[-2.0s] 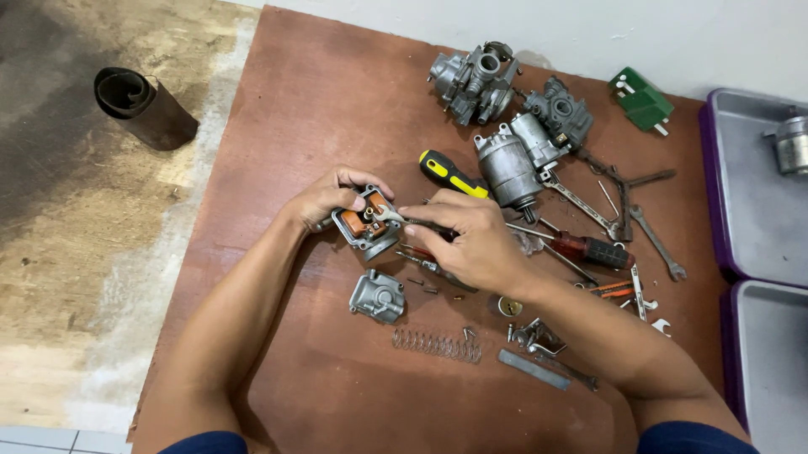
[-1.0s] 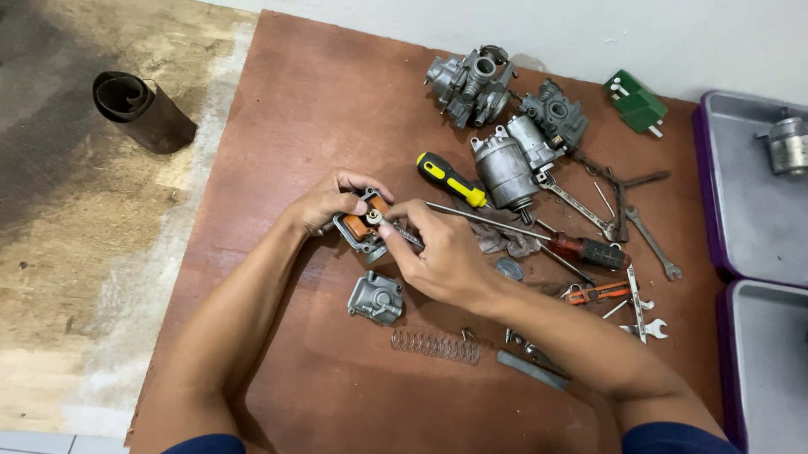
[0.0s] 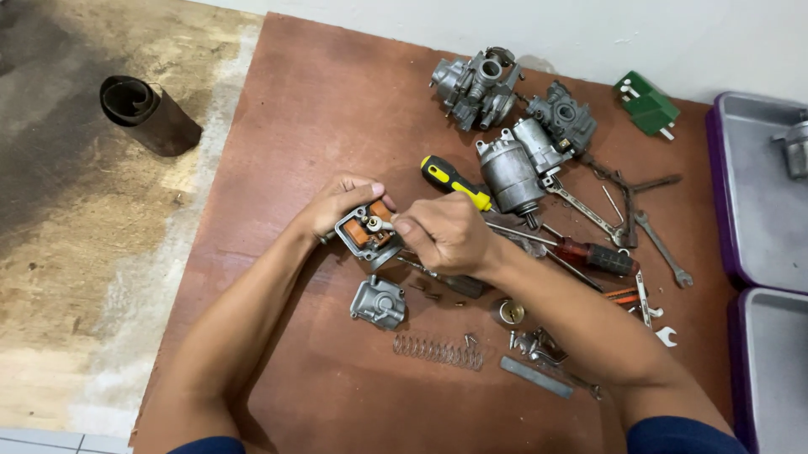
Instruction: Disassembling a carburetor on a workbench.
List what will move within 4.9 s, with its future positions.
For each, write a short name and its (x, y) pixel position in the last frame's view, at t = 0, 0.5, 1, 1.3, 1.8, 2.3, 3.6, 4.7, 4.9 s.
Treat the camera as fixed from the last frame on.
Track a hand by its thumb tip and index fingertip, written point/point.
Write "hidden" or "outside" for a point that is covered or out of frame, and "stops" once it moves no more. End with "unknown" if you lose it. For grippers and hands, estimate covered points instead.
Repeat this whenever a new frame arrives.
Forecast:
open carburetor body: (370, 232) (374, 241) (374, 236) (374, 233) (374, 237) hidden (377, 227) (357, 220) (356, 220)
small silver open-end wrench: (389, 226) (388, 201) (379, 233) (372, 256) (406, 220) hidden hidden hidden hidden
orange carburetor float: (367, 223) (373, 234) (372, 229) (372, 226) (372, 229) hidden (382, 219) (352, 211) (350, 210)
left hand: (380, 188)/(388, 208) (386, 201)/(398, 216) (387, 195)/(393, 211) (388, 192)/(394, 210) (388, 197)/(395, 213) (388, 204)/(392, 221) (388, 197)/(391, 213) (375, 178)/(380, 192) (375, 181)/(377, 193)
right hand: (398, 220)/(410, 231) (375, 85)/(369, 125) (249, 240)/(265, 232) (317, 341)/(325, 325) (475, 134)/(455, 152) (245, 265)/(224, 257) (287, 287)/(257, 262) (381, 213)/(360, 205) (373, 216)/(368, 204)

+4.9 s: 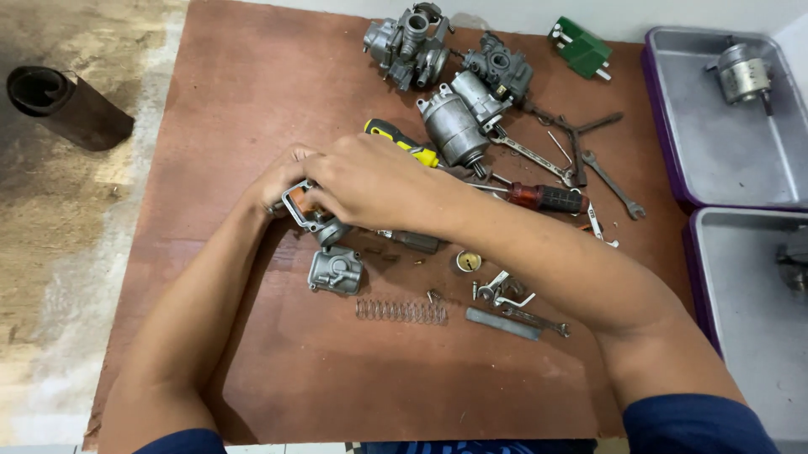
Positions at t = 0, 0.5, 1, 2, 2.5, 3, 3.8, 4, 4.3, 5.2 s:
open carburetor body: (311, 211) (314, 211) (316, 213) (316, 198) (315, 197) (314, 197) (309, 197) (309, 198) (313, 197) (334, 189)
small silver open-end wrench: hidden hidden hidden (435, 267) (418, 283) (419, 273) (428, 277) (426, 286) stops
brass main jet tube: hidden hidden (316, 198) (372, 266) (396, 296) (395, 295) (406, 294) stops
wooden-handled awl: (509, 241) (509, 241) (509, 241) (509, 241) (509, 241) (509, 241) (509, 241) (509, 241) (503, 242) (507, 186)
orange carburetor float: (303, 201) (308, 201) (311, 204) (312, 187) (311, 187) (309, 188) (304, 188) (304, 189) (310, 190) (333, 180)
left hand: (324, 168)/(328, 180) (326, 169)/(326, 181) (322, 172)/(333, 181) (327, 153)/(338, 172) (325, 154)/(337, 171) (325, 156)/(334, 172) (321, 155)/(331, 170) (321, 154)/(331, 172) (316, 149)/(334, 172) (297, 152)/(331, 159)
right hand: (313, 199)/(307, 187) (333, 190)/(317, 192) (328, 189)/(309, 182) (387, 333)/(390, 314) (384, 351)/(383, 339) (394, 341)/(384, 326) (416, 346)/(406, 324) (474, 311)/(478, 301) (526, 241)/(529, 232) (516, 210)/(512, 186)

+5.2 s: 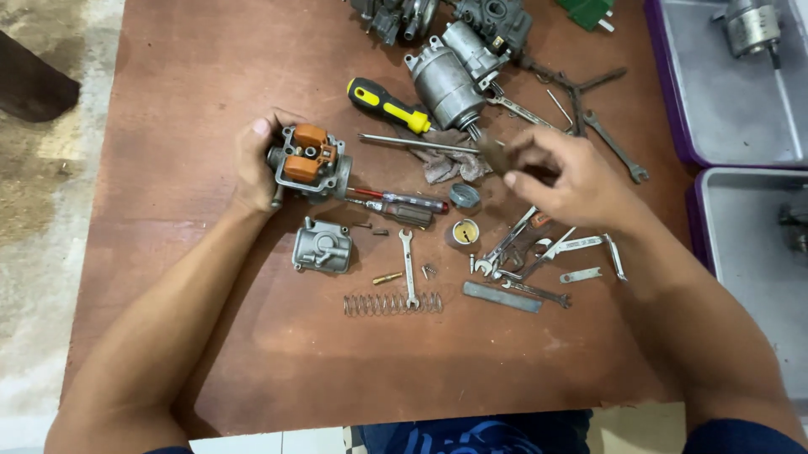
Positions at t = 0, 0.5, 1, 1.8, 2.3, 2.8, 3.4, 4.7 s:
open carburetor body: (308, 164) (315, 163) (322, 171) (332, 183) (326, 174) (328, 171) stops
wooden-handled awl: (497, 156) (392, 65) (385, 62) (392, 76) (392, 61) (398, 80) (395, 95) (376, 102)
orange carburetor float: (307, 154) (313, 158) (323, 167) (342, 187) (335, 174) stops
left hand: (263, 123)/(303, 130) (304, 151)/(307, 133) (318, 165)/(311, 137) (340, 195)/(321, 157) (332, 180)/(310, 146) (338, 187)/(319, 157) stops
right hand: (507, 182)/(502, 156) (386, 93)/(382, 85) (374, 82)/(369, 75) (377, 121)/(375, 71) (371, 111)/(372, 56) (373, 123)/(383, 80) (371, 131)/(384, 90) (363, 142)/(372, 100)

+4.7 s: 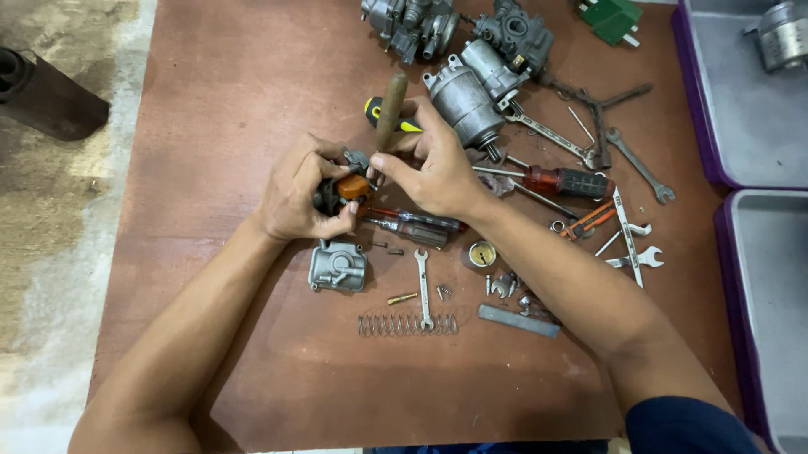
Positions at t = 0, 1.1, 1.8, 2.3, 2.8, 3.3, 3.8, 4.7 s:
open carburetor body: (342, 184) (306, 153) (295, 145) (295, 145) (301, 150) (296, 153) (293, 153) (301, 149)
wooden-handled awl: (389, 119) (363, 134) (401, 278) (403, 311) (365, 177) (324, 144) (334, 153) (406, 285)
orange carburetor float: (353, 189) (311, 152) (295, 143) (295, 143) (304, 148) (298, 151) (305, 156) (390, 269)
left hand: (352, 201)/(335, 174) (305, 152)/(281, 127) (286, 141)/(269, 121) (286, 140)/(270, 120) (276, 146)/(276, 123) (264, 141)/(274, 125) stops
right hand: (376, 159)/(385, 117) (342, 162)/(347, 167) (424, 279)/(426, 275) (429, 309)/(430, 302) (353, 202)/(334, 139) (320, 179)/(286, 111) (326, 189)/(296, 122) (416, 303)/(394, 247)

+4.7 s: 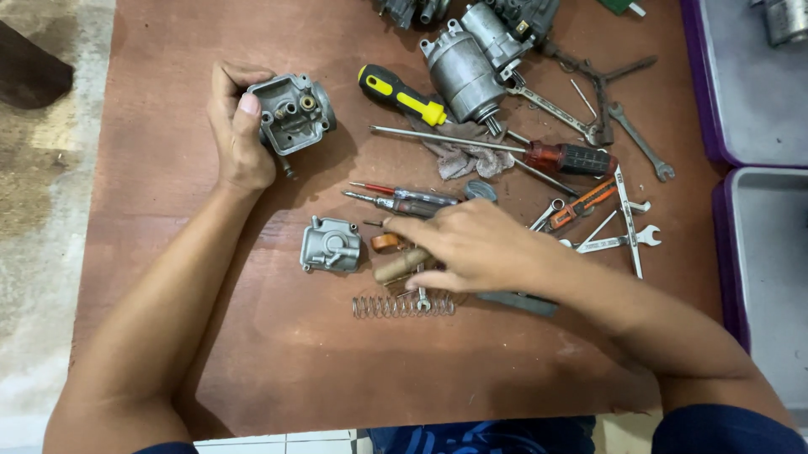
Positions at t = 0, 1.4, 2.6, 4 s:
wooden-handled awl: (405, 264) (447, 173) (437, 172) (437, 172)
left hand: (252, 98)/(261, 83) (257, 99)/(261, 82) (239, 80)/(250, 88) (221, 78)/(254, 91)
right hand: (414, 282)/(392, 223) (476, 204)/(470, 184) (513, 199)/(506, 182) (435, 215)/(440, 201)

